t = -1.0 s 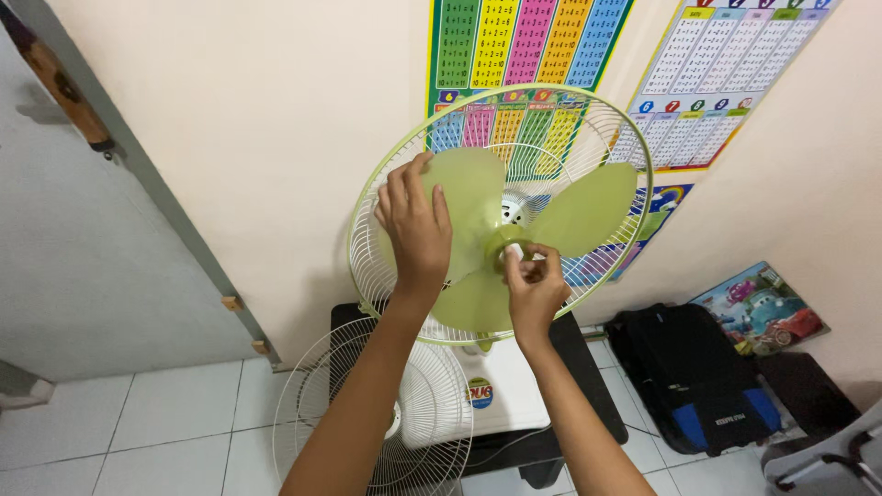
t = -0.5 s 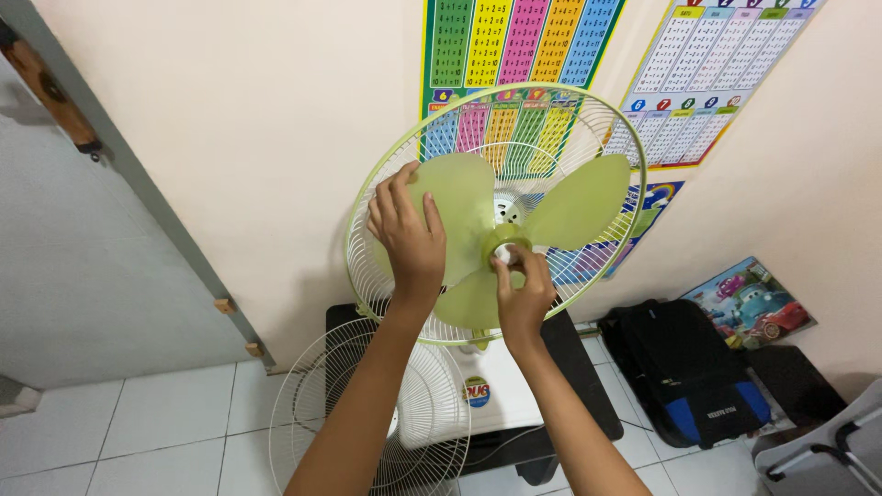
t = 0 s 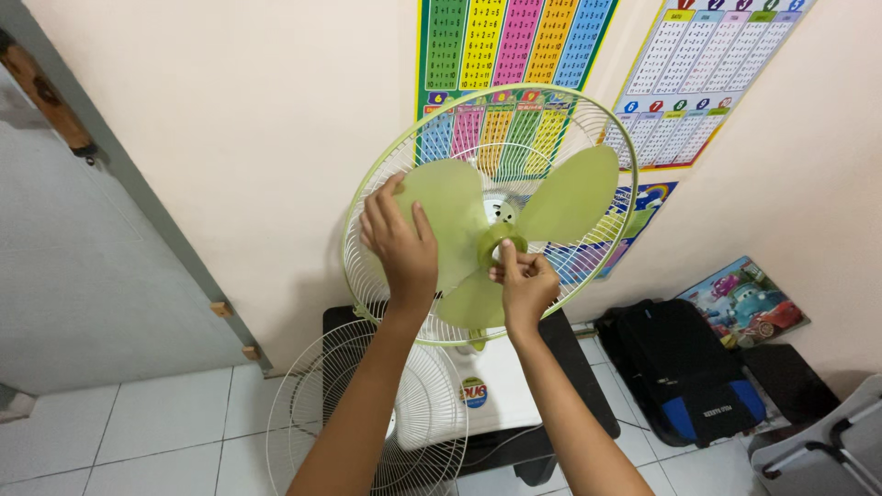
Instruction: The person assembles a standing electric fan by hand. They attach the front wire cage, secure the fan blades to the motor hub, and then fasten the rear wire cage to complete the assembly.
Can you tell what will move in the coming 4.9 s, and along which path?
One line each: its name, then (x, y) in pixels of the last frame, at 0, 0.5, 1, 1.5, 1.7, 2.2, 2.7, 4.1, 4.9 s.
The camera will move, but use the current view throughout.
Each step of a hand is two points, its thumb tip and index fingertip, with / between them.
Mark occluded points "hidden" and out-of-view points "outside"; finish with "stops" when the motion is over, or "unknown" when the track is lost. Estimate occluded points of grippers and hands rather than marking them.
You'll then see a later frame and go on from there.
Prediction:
left hand: (418, 205)/(397, 173) (528, 179)/(525, 154) (430, 218)/(422, 207) (439, 225)/(428, 191) (463, 194)/(468, 165) (429, 244)/(431, 242) (413, 253)/(403, 240) (420, 260)/(416, 261) (482, 241)/(453, 236)
right hand: (509, 243)/(507, 255) (495, 266)/(509, 254) (507, 249)/(505, 262) (499, 250)/(510, 259) (489, 261)/(511, 253) (502, 247)/(503, 260) (509, 250)/(501, 268) (508, 247)/(507, 262) (492, 264)/(508, 252)

